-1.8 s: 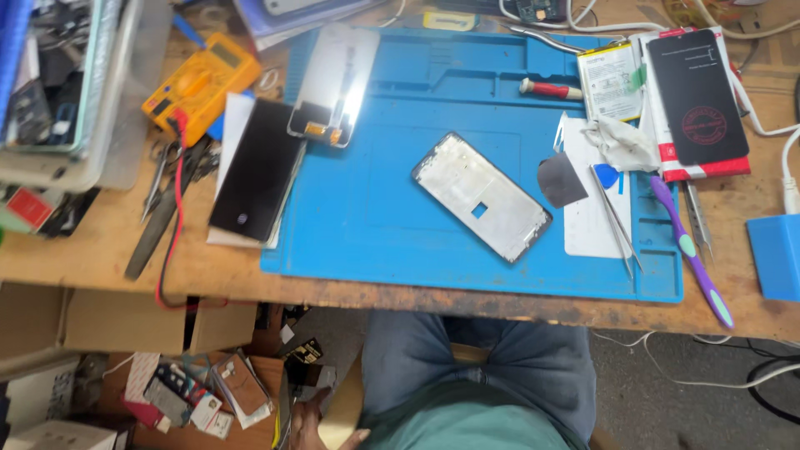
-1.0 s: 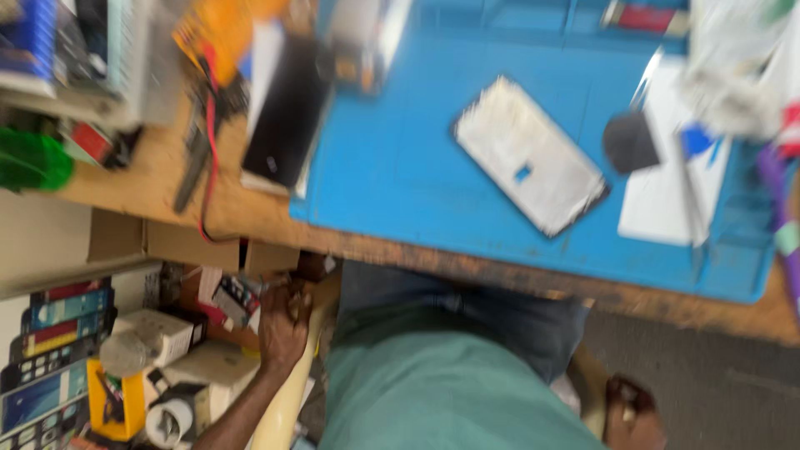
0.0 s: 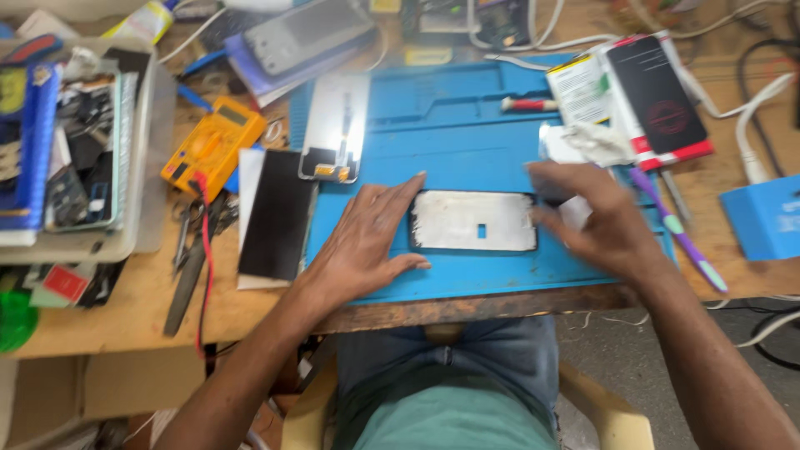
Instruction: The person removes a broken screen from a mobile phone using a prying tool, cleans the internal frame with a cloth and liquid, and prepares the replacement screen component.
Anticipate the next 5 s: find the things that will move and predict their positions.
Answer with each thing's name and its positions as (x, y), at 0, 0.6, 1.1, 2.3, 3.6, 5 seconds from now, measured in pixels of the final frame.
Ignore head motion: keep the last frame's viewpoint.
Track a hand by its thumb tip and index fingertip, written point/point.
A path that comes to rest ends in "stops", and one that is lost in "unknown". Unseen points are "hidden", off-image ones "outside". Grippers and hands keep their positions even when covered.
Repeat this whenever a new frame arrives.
purple and mint toothbrush: (674, 225) (704, 183) (605, 217) (620, 271) (538, 182) (560, 178)
left hand: (425, 268)/(417, 170) (427, 265)/(412, 177) (444, 259)/(454, 201) (443, 257)/(439, 192) (414, 258)/(424, 229) (411, 259)/(423, 229)
right hand: (540, 218)/(538, 163) (663, 177)/(665, 157) (541, 211)/(538, 191) (545, 229)/(537, 217) (474, 198)/(465, 189) (484, 195)/(480, 185)

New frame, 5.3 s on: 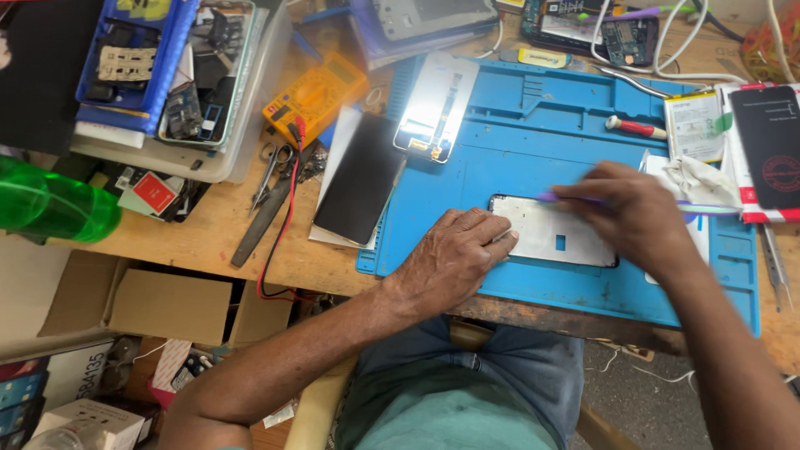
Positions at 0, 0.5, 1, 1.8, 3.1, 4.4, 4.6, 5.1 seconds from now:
silver phone frame with black rim: (554, 231) (528, 237) (544, 232) (562, 227) (553, 210) (552, 208) (552, 208) (543, 203)
purple and mint toothbrush: (640, 204) (583, 209) (582, 237) (593, 269) (604, 296) (769, 267) stops
metal tweezers: (698, 256) (698, 256) (698, 256) (698, 256) (698, 256) (611, 289) (647, 258) (544, 218)
left hand: (496, 257)/(512, 229) (496, 266)/(484, 161) (491, 268)/(499, 189) (494, 279)/(500, 206) (496, 260)/(505, 214) (576, 300)/(570, 291) (519, 272)/(510, 240) (476, 256)/(493, 225)
right hand: (557, 208)/(547, 194) (515, 203)/(507, 191) (511, 248)/(494, 232) (538, 264)/(521, 251) (567, 262)/(550, 239) (597, 296)/(611, 273) (579, 250)/(584, 233) (504, 205)/(503, 187)

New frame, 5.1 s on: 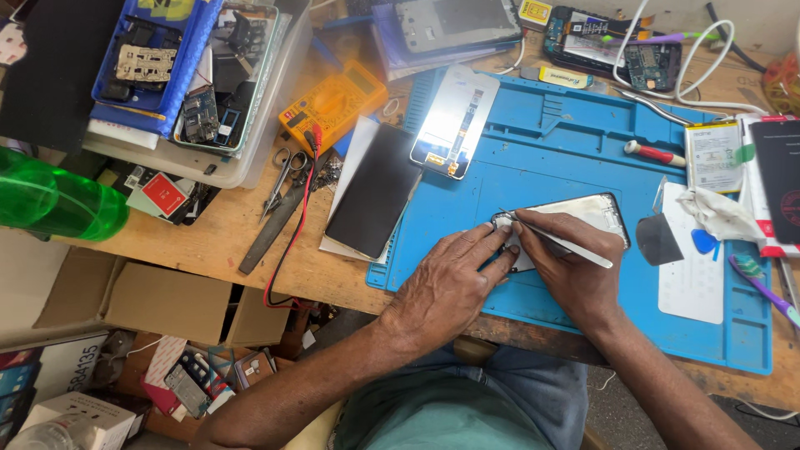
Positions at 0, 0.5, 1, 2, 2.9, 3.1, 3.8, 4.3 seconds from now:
metal tweezers: (562, 244) (555, 239) (563, 232) (568, 230) (563, 223) (531, 241) (571, 237) (621, 219)
left hand: (491, 279)/(510, 248) (488, 279)/(510, 244) (494, 280)/(510, 246) (496, 282)/(510, 245) (500, 288)/(507, 251) (500, 285)/(507, 252) (515, 273)/(508, 206) (512, 271)/(507, 224)
right hand: (522, 228)/(522, 210) (513, 231)/(513, 211) (519, 219)/(520, 206) (522, 218)/(524, 205) (523, 213)/(521, 197) (521, 217)/(521, 201) (546, 217)/(546, 199) (577, 192)/(581, 179)

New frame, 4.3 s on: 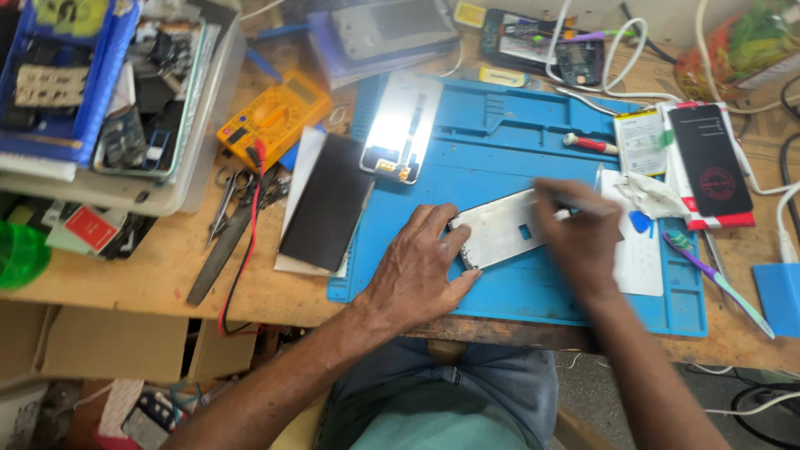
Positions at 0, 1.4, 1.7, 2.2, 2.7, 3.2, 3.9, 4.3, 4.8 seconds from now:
silver phone frame with black rim: (509, 229) (516, 228) (515, 244) stops
metal tweezers: (569, 212) (656, 201) (622, 217) (598, 232) (599, 225) (595, 217) (569, 227) (618, 221) (605, 220)
left hand: (475, 275)/(465, 229) (505, 270)/(511, 215) (498, 282)/(514, 226) stops
right hand: (527, 190)/(528, 178) (587, 189)/(589, 175) (569, 206)/(571, 196) (556, 219)/(558, 204) (561, 210)/(562, 199) (556, 206)/(559, 194) (546, 208)/(547, 194) (573, 208)/(575, 199) (567, 219)/(570, 204)

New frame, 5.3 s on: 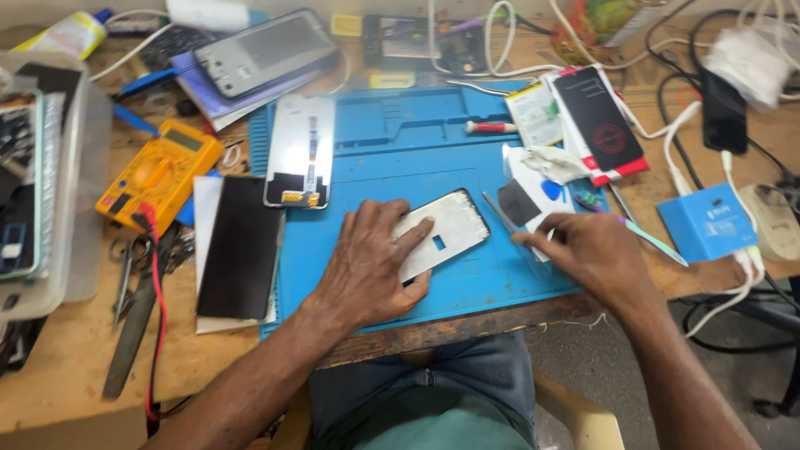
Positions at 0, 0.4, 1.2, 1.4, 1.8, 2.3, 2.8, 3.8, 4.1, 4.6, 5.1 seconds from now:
silver phone frame with black rim: (432, 234) (440, 232) (415, 227) stops
metal tweezers: (512, 226) (499, 248) stops
crumpled white cloth: (554, 164) (562, 163) (339, 255) (369, 209) (390, 200) (363, 215) (425, 86) (407, 140) (342, 118) (350, 140) (329, 140)
green spray bottle: outside outside outside outside outside (331, 226) (322, 219) (313, 190) (313, 189) (315, 194) (311, 197)
small clear bottle cap: hidden hidden hidden hidden hidden (261, 318) (357, 132) (389, 178) stops
left hand: (422, 276)/(424, 223) (431, 275)/(433, 220) (277, 341)/(236, 303) outside unknown
right hand: (533, 235)/(553, 235) (589, 184)/(598, 166) (336, 256)/(317, 230) (353, 208)/(350, 196) (376, 214)/(363, 196) (299, 273)/(283, 221) (363, 148)/(358, 101) (430, 137)/(417, 111) (348, 161)/(335, 113) (355, 150)/(340, 127) (307, 164)/(307, 137)

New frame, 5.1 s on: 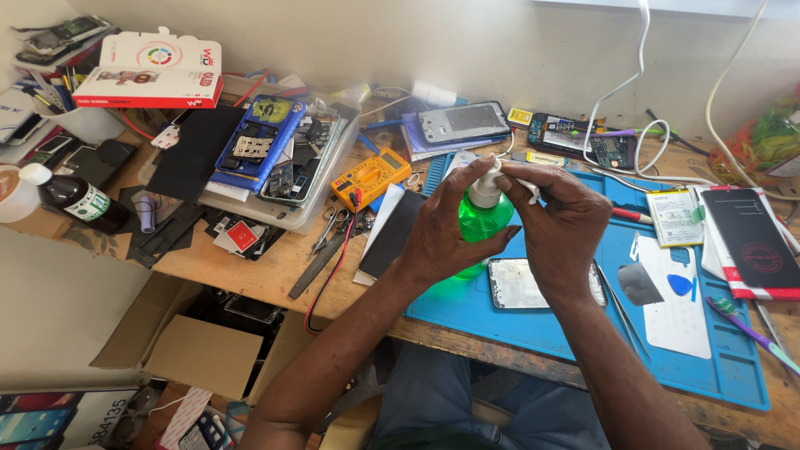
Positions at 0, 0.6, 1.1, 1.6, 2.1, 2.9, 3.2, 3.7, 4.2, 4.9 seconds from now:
silver phone frame with black rim: (545, 284) (545, 284) (545, 284) (545, 284) (545, 284) (539, 295) (539, 299) (545, 297) (539, 295) (534, 297)
crumpled white cloth: (515, 181) (516, 186) (548, 167) (637, 258) (615, 276) (517, 269) (519, 270) (497, 273) (529, 274) (523, 272)
green spray bottle: (480, 222) (482, 225) (482, 216) (251, 223) (241, 231) stops
left hand: (515, 234)/(484, 162) (519, 233)/(491, 168) (519, 234)/(474, 153) (275, 213)/(191, 179) (265, 240)/(199, 210) (498, 318)/(511, 295) (493, 318)/(508, 297) (491, 321)/(510, 300) (488, 321)/(509, 297) (488, 317)/(509, 294)
right hand: (501, 185)/(509, 169) (499, 184)/(506, 167) (535, 183)/(540, 172) (641, 259)/(651, 250) (604, 269)/(607, 261) (519, 270)/(501, 261) (519, 273)/(502, 263) (518, 275)/(502, 266) (542, 283)/(528, 272) (536, 275)/(522, 266)

